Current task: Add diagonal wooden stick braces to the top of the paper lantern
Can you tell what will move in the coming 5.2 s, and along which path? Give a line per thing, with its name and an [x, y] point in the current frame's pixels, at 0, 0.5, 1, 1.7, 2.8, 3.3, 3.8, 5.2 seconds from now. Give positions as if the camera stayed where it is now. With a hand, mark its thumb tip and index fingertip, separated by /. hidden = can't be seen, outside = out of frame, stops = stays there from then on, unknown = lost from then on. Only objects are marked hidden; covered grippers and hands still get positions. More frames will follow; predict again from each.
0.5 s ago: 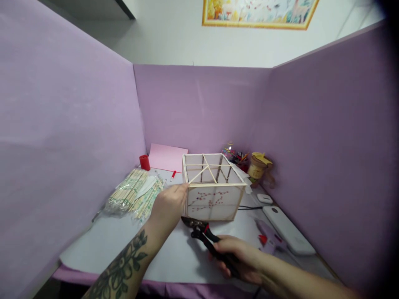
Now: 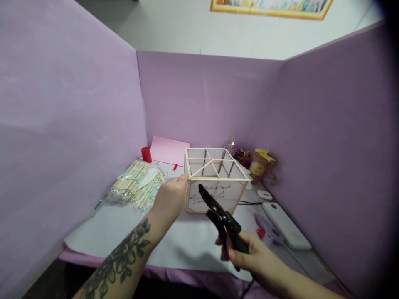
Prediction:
black pruning shears: [224, 223] [222, 211] [220, 206] [209, 202] [180, 230] [179, 225] [179, 225] [183, 218]
wood-framed paper lantern: [216, 181] [216, 181] [216, 181] [216, 181] [216, 181] [216, 181] [210, 165] [207, 159]
thin wooden stick: [198, 172] [197, 172] [196, 171] [191, 165] [165, 189] hidden hidden [174, 190]
left hand: [186, 183]/[186, 186] [186, 182]/[187, 186] [183, 184]/[186, 185] [175, 186]/[179, 180] [159, 191]/[157, 193] [157, 184]/[151, 193] [147, 193]/[143, 208] [176, 187]/[174, 190]
right hand: [227, 257]/[221, 251] [227, 239]/[221, 228] [221, 231]/[217, 222] [213, 234]/[211, 211] [192, 242]/[190, 233] [227, 192]/[223, 183] [222, 166]/[225, 166] [185, 229]/[188, 221]

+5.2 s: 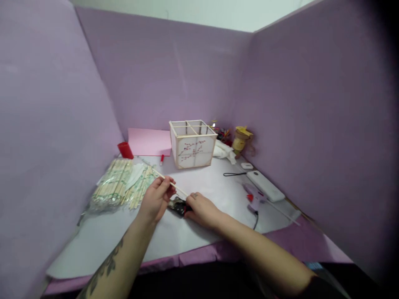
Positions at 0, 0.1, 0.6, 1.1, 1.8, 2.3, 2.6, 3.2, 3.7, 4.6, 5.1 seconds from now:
black pruning shears: [181, 207] [191, 201] [218, 186] [203, 188] [169, 182] stops
thin wooden stick: [170, 183] [166, 179] [169, 187] [173, 192] hidden hidden hidden [167, 187] [164, 187] [173, 191] [177, 197]
yellow utility knife: hidden hidden hidden hidden hidden hidden [218, 104] [202, 193] [201, 192] [194, 189] [202, 175]
left hand: [171, 180]/[169, 183] [169, 177]/[165, 178] [167, 182]/[167, 184] [180, 190]/[179, 195] unknown
right hand: [187, 217]/[187, 209] [195, 207]/[199, 207] [221, 196]/[214, 198] [202, 200]/[206, 200] [220, 117]/[221, 118] unknown

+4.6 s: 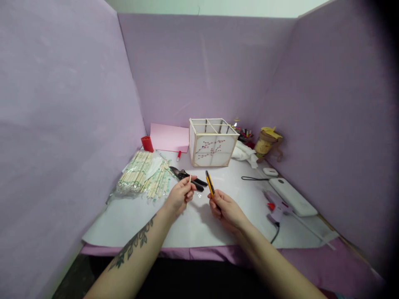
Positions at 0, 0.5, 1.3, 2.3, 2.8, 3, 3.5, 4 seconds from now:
thin wooden stick: [189, 184] [193, 191] [199, 193] [196, 192] [197, 192] [196, 193] [196, 193] [198, 188]
yellow utility knife: [211, 185] [219, 173] [216, 178] [213, 180] [214, 178] [214, 178] [214, 178] [217, 175]
left hand: [195, 183]/[195, 178] [198, 180]/[199, 180] [205, 179]/[205, 179] [205, 179]/[202, 181] [205, 178]/[204, 179] stops
right hand: [213, 191]/[210, 198] [219, 178]/[217, 179] [217, 182]/[213, 180] [216, 182]/[214, 183] [219, 179]/[215, 180] [218, 181]/[214, 181] [218, 180]/[215, 182] [219, 176]/[221, 178]

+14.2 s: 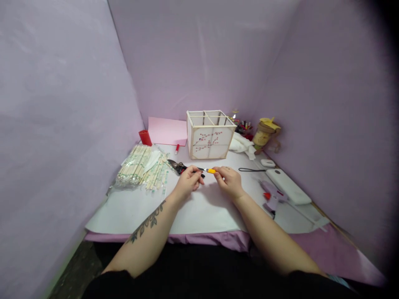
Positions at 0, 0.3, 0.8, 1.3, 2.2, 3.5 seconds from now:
thin wooden stick: [194, 179] [194, 180] [186, 171] [192, 179] stops
yellow utility knife: [213, 171] [214, 170] [221, 161] [210, 171] stops
left hand: [203, 171]/[199, 173] [203, 170]/[200, 173] [193, 164]/[190, 167] [201, 170]/[198, 173] stops
right hand: [216, 172]/[211, 171] [217, 170]/[213, 169] [223, 163]/[219, 163] [214, 172]/[209, 171] stops

